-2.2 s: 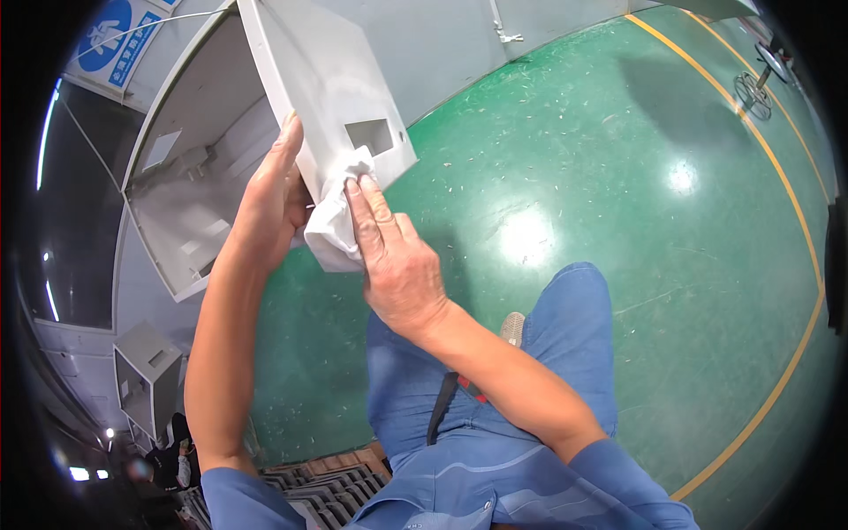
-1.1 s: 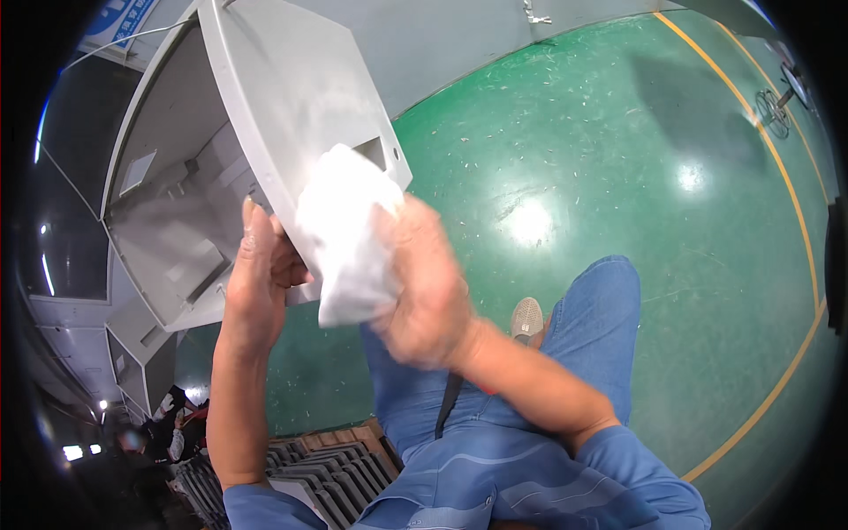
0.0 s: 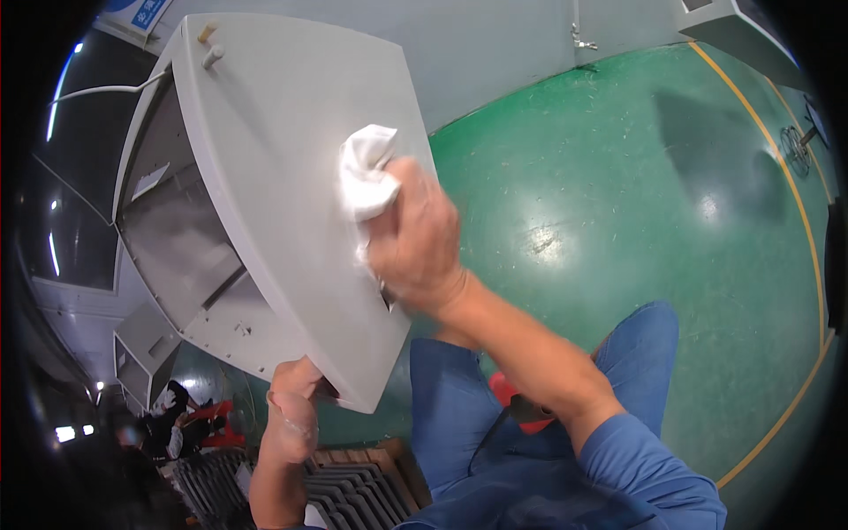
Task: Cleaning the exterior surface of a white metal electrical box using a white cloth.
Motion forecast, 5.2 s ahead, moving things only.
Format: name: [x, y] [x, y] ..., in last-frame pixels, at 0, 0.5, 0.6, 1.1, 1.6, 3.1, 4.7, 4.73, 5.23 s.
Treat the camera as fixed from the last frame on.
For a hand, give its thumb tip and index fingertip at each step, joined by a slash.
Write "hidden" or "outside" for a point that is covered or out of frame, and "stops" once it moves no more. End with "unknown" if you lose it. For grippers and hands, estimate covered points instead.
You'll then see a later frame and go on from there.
white cloth: [368, 179] [413, 151] [327, 132] [313, 193] [329, 148] [348, 155] [187, 256] [193, 266] [490, 223]
white metal electrical box: [265, 212] [267, 197] [252, 206] [230, 229] [229, 237] [222, 243] [212, 236] [211, 233] [214, 312]
left hand: [273, 397]/[351, 355] [362, 383]/[350, 348] [337, 376]/[329, 353] [309, 356]/[311, 344] [303, 389]/[300, 366] [281, 351]/[294, 331] [175, 297]/[220, 261] [174, 293]/[223, 260] [219, 300]/[229, 265]
right hand: [363, 200]/[374, 173] [411, 136]/[420, 127] [328, 144]/[341, 116] [317, 200]/[320, 175] [326, 141]/[331, 133] [347, 153]/[346, 155] [210, 263]/[203, 245] [213, 253]/[205, 242] [525, 164]/[480, 162]

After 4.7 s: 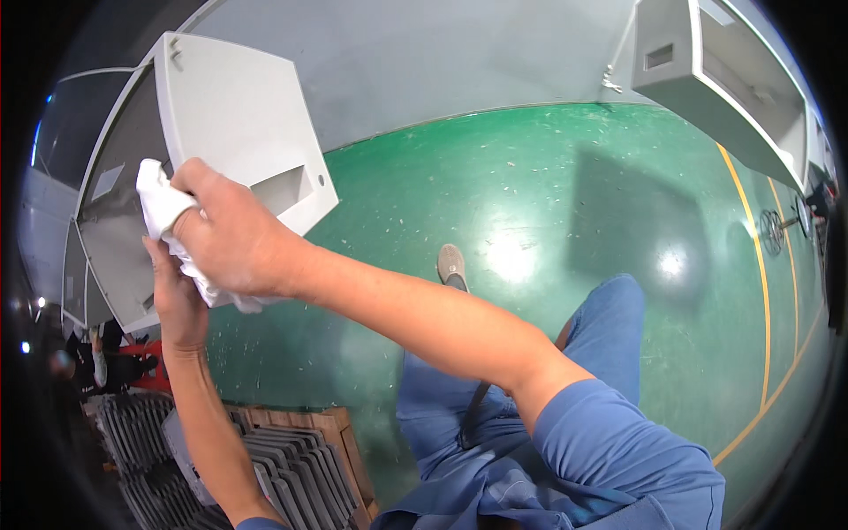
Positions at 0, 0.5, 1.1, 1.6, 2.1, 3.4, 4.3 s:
white cloth: [170, 215] [511, 243] [557, 343] [528, 320] [537, 317] [539, 317] [521, 321]
white metal electrical box: [196, 172] [204, 299] stops
left hand: [137, 238]/[201, 207] [195, 264]/[211, 218] [552, 340]/[556, 336] [518, 320]/[519, 312] [519, 309]/[526, 298] [526, 315]/[528, 309] [509, 316]/[512, 302]
right hand: [199, 204]/[190, 185] [564, 199]/[522, 181] [581, 318]/[558, 314] [535, 323]/[530, 317] [548, 334]/[538, 312] [546, 321]/[549, 308] [535, 337]/[536, 339]

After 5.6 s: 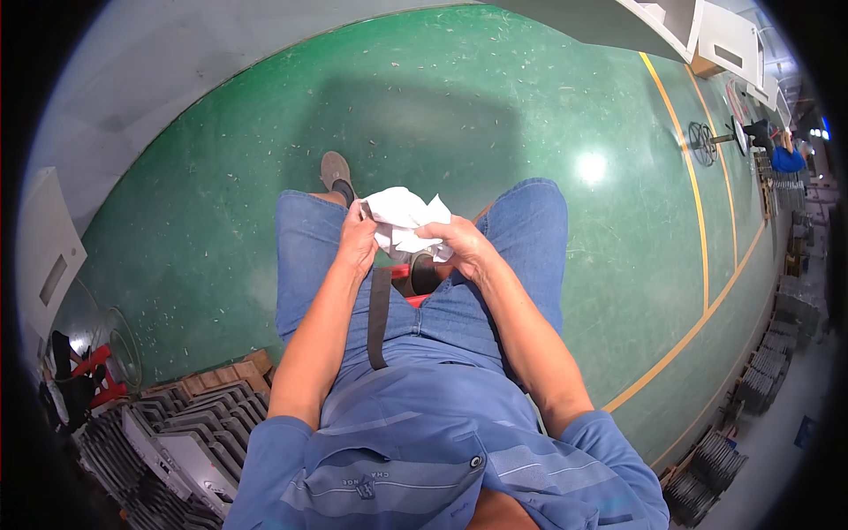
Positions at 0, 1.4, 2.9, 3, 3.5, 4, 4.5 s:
white cloth: [407, 223] [398, 220] [430, 199] [432, 197] [468, 0] [449, 88] [448, 27]
white metal electrical box: [612, 21] [612, 21] [612, 21] [612, 21] outside outside outside
left hand: [384, 206]/[380, 196] [391, 209]/[393, 197] [437, 19]/outside [445, 19]/outside [455, 49]/[440, 15] [468, 71]/[439, 30] [440, 78]/[436, 52]
right hand: [418, 231]/[414, 225] [427, 216]/[446, 187] [438, 200]/[432, 195] [442, 199]/[436, 194] [453, 72]/outside [448, 89]/[451, 73] [444, 56]/[459, 21]

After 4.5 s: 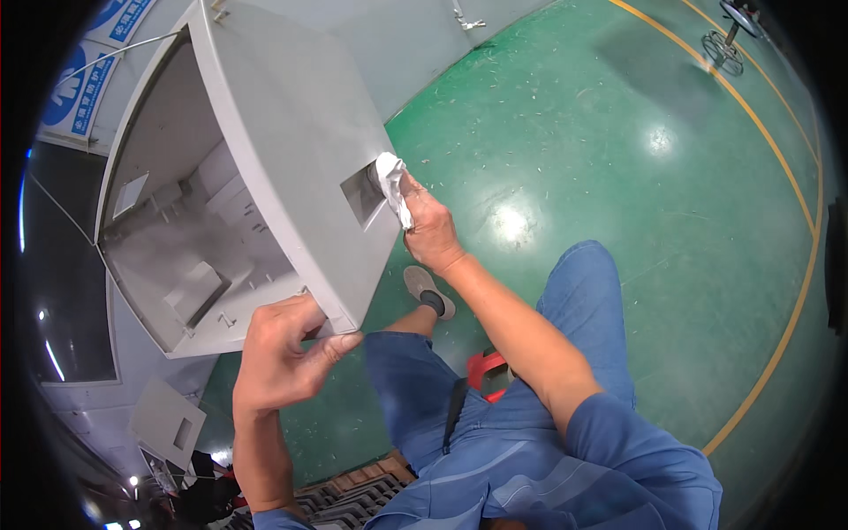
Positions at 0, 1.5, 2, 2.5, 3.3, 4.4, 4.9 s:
white cloth: [394, 185] [342, 124] [360, 131] [277, 104] [234, 170] [263, 178] [184, 258]
white metal electrical box: [245, 185] [221, 182] [223, 184] [213, 184] [207, 203] [187, 215] [152, 305]
left hand: [358, 339]/[349, 312] [337, 332]/[319, 315] [350, 332]/[334, 316] [319, 302]/[301, 293] [287, 267]/[276, 259] [276, 262]/[267, 256] [247, 269]/[230, 238]
right hand: [409, 212]/[396, 175] [361, 147]/[342, 115] [375, 151]/[363, 127] [270, 121]/[272, 113] [247, 195]/[242, 170] [264, 184]/[262, 188] [204, 245]/[194, 239]

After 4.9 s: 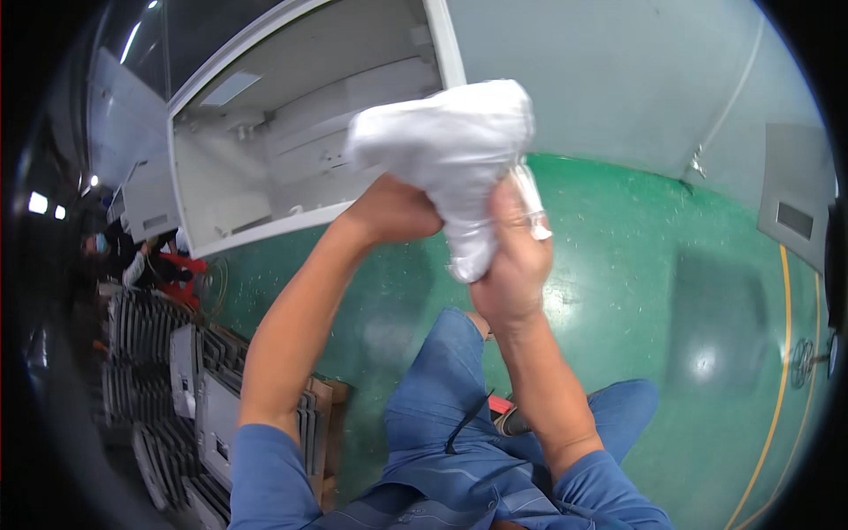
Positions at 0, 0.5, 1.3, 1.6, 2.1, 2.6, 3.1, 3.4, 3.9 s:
white cloth: [450, 156] [464, 305] [451, 373] [428, 380] [316, 322] [251, 223] [275, 248] [326, 249] [372, 288]
white metal electrical box: [311, 126] [274, 124] [224, 193] [210, 229] [214, 234] [225, 216] [239, 220] [234, 227] [249, 224]
left hand: [457, 212]/[473, 169] [218, 243]/[211, 245] [223, 245]/[218, 245] [198, 259]/[191, 259] [211, 229]/[201, 234] [234, 193]/[231, 202] [251, 192]/[238, 201] [245, 201]/[236, 197] [256, 177]/[247, 160]
right hand: [506, 187]/[479, 151] [497, 294]/[478, 275] [491, 357]/[462, 342] [456, 360]/[426, 349] [328, 317]/[326, 294] [233, 249]/[222, 239] [264, 266]/[260, 260] [333, 261]/[335, 260] [397, 241]/[397, 223]

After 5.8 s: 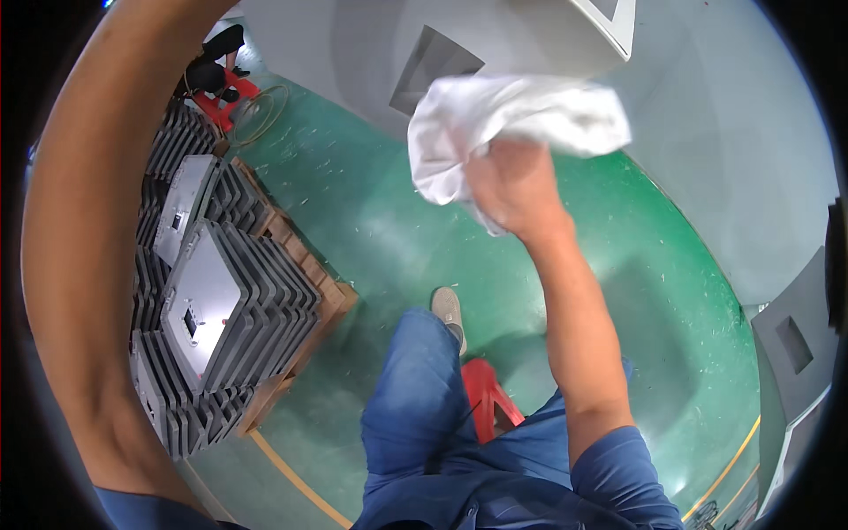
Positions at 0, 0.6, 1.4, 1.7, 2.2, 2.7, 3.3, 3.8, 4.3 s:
white cloth: [504, 132] [477, 117] [246, 60] [302, 115] [435, 291] [497, 338] [497, 458] [498, 440] [499, 435]
white metal electrical box: [444, 53] [334, 73] [299, 26] [303, 36] [317, 0] [100, 283] stops
left hand: [568, 9]/outside outside [305, 9]/[268, 11] [339, 2]/outside [281, 9]/[253, 16] [404, 305]/[404, 267] [492, 448]/[476, 411] [486, 410]/[490, 374] [470, 391]/[490, 373]
right hand: [457, 139]/[451, 133] [524, 61]/[489, 48] [230, 70]/[239, 56] [303, 150]/[305, 146] [435, 262]/[444, 264] [507, 289]/[504, 296] [515, 421]/[503, 417] [513, 458]/[529, 415] [528, 451]/[541, 417]

